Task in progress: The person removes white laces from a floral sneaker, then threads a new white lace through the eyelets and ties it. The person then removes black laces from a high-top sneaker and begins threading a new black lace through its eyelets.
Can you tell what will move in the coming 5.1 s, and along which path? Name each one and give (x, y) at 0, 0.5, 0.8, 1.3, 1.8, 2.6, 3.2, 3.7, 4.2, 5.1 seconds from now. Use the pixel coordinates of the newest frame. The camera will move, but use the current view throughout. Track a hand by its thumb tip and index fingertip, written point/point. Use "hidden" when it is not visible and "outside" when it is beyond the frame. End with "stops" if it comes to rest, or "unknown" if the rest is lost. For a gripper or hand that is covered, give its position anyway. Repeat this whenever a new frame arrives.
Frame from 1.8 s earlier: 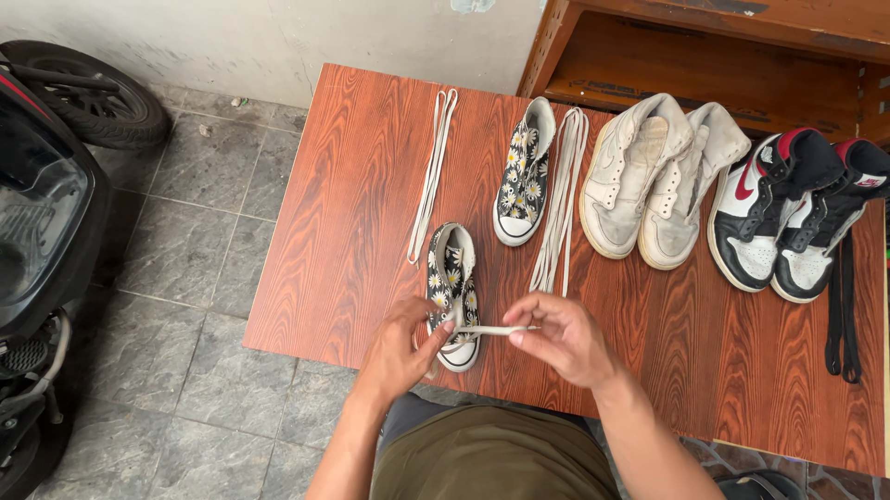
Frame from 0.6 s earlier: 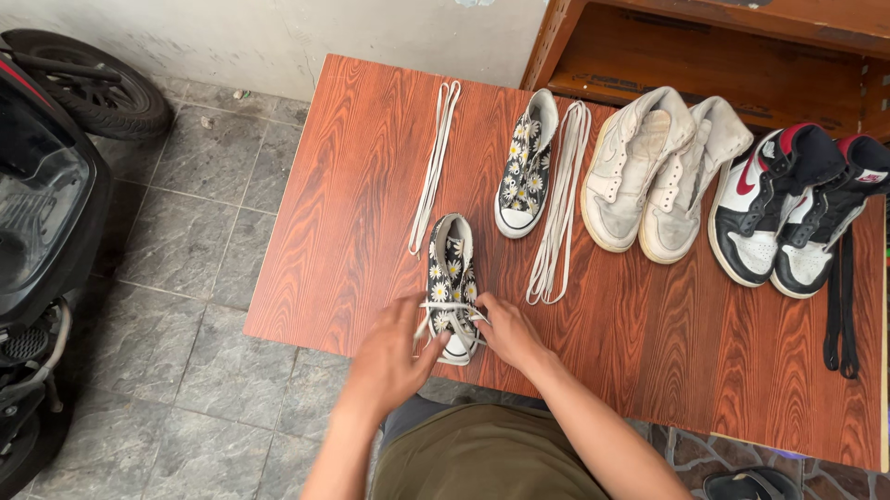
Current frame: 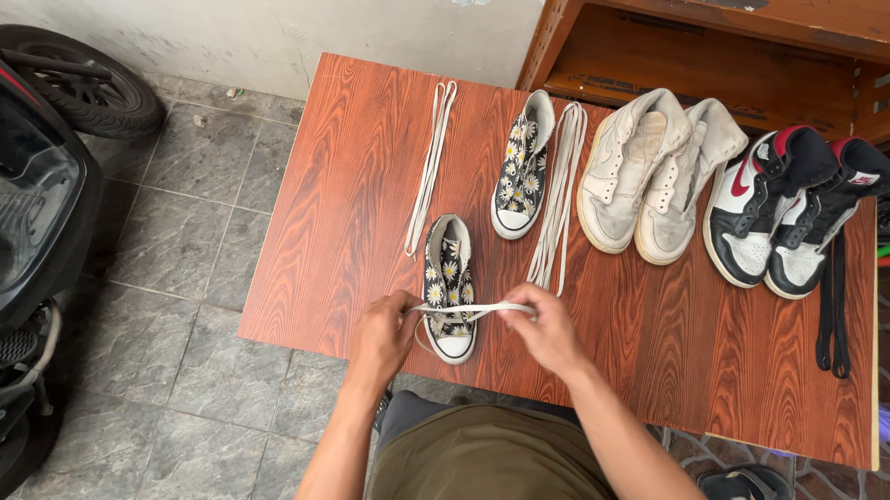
black daisy-print sneaker: (449, 287) (449, 287) (449, 287) (456, 286) (461, 265) (473, 171) (475, 166) stops
white shoelace: (470, 308) (506, 329) (492, 343) (247, 263) (358, 286) (357, 265) (361, 263) (361, 265) (350, 272) (350, 272)
left hand: (419, 311)/(415, 306) (405, 318)/(404, 322) (485, 349)/(491, 324) (292, 284)/(296, 292) (347, 261)/(344, 263) (364, 257)/(345, 232) (366, 254)/(348, 229) (368, 254)/(350, 229) (425, 231)/(410, 194) (480, 203)/(468, 173)
right hand: (498, 310)/(503, 315) (609, 332)/(604, 338) (490, 346)/(491, 326) (471, 342)/(481, 342) (461, 329)/(460, 322) (466, 220)/(466, 223) (468, 219)/(468, 223) (470, 214)/(471, 220) (492, 229)/(489, 240) (505, 217)/(496, 231)

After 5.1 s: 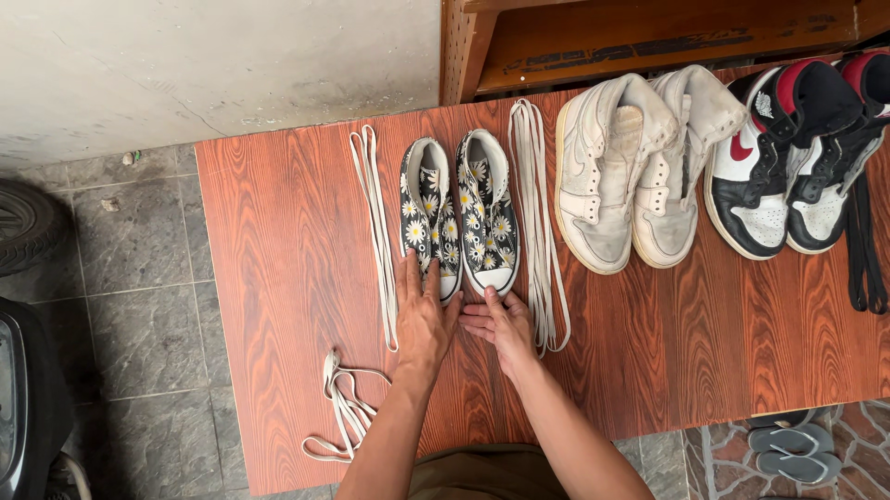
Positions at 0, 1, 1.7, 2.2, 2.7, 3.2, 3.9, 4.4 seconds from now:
white shoelace: (348, 410) (366, 417) outside outside outside outside outside outside
left hand: (456, 292)/(431, 260) (360, 398)/(339, 385) outside outside/(211, 482) outside outside outside outside
right hand: (488, 288)/(482, 293) (427, 380)/(428, 372) (487, 495)/(473, 477) outside outside outside outside outside

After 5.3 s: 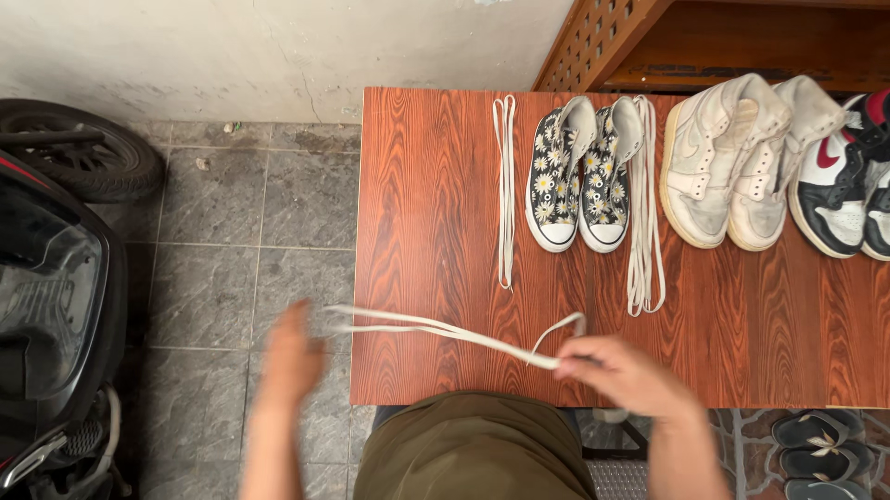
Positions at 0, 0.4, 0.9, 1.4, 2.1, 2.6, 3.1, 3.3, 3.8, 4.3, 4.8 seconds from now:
white shoelace: (466, 335) (465, 346) (452, 326) (455, 367) (448, 367) (437, 346) (406, 362) (402, 365) (402, 364) (494, 302) (492, 285)
left hand: (321, 339)/(307, 294) (473, 287)/(459, 247) (494, 348)/(502, 345) (411, 365)/(406, 366) (400, 354)/(400, 363) (327, 334)/(329, 344) (516, 353)/(531, 344) (520, 365)/(524, 365) (518, 357)/(520, 357) (422, 293)/(422, 326) (443, 299)/(456, 323)
right hand: (563, 370)/(556, 374) (517, 367)/(525, 374) (506, 355)/(514, 358) (527, 369)/(527, 370) (526, 375)/(526, 373) (563, 350)/(557, 342) (512, 370)/(511, 353) (516, 371)/(515, 357) (529, 370)/(519, 352) (615, 308)/(608, 297) (569, 305)/(565, 299)

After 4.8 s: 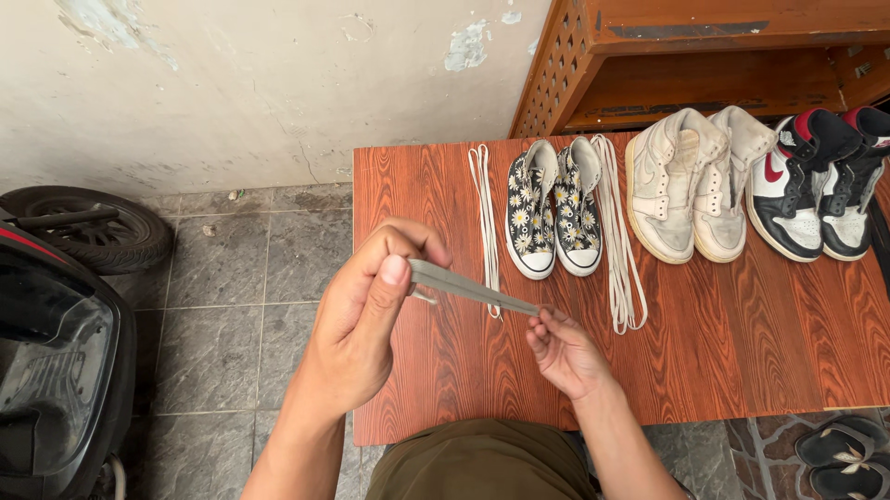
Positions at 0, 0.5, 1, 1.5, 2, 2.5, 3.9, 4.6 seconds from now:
white shoelace: (466, 287) (480, 294) (482, 292) (499, 291) (521, 289) (523, 285) (481, 245) (490, 204)
left hand: (398, 259)/(416, 289) (453, 258)/(477, 292) (465, 251)/(489, 291) (549, 281)/(544, 307) (574, 309)/(513, 288) (543, 260)/(524, 278) (450, 148)/(452, 155) (484, 127)/(475, 136)
right hand: (550, 315)/(545, 310) (508, 325)/(504, 323) (488, 339)/(477, 335) (472, 350)/(479, 275) (502, 326)/(512, 300) (516, 304)/(507, 277) (521, 355)/(511, 371) (500, 296)/(494, 300)

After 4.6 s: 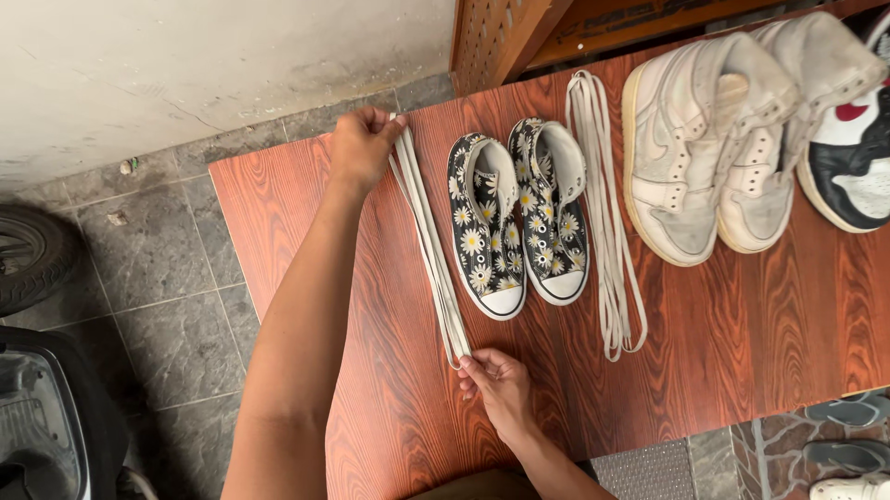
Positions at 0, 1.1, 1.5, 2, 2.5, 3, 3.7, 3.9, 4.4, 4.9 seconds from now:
left hand: (402, 120)/(394, 133) (462, 325)/(436, 288) (457, 414)/(432, 372) (395, 391)/(355, 364) (407, 392)/(389, 356) (420, 400)/(390, 358) (495, 331)/(464, 290) (526, 278)/(485, 241) (546, 262)/(490, 238) (583, 243)/(550, 211)
right hand: (464, 361)/(459, 362) (504, 336)/(531, 295) (507, 345)/(541, 297) (493, 381)/(516, 337) (492, 381)/(519, 341) (491, 385)/(515, 346) (531, 336)/(559, 292) (529, 279)/(546, 236) (641, 273)/(659, 232) (685, 225)/(707, 182)

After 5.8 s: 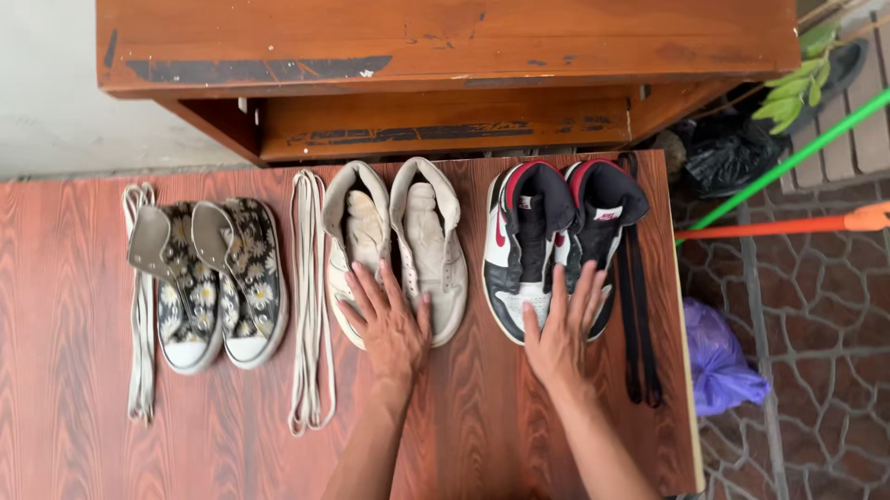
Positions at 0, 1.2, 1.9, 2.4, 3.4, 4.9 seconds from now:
left hand: (427, 294)/(384, 261) (221, 330)/(176, 303) (230, 334)/(190, 299) (210, 325)/(171, 298) (392, 327)/(360, 288) (564, 305)/(531, 264)
right hand: (525, 304)/(559, 266) (271, 353)/(264, 306) (260, 345)/(253, 304) (246, 345)/(244, 299) (449, 349)/(462, 300) (564, 294)/(578, 256)

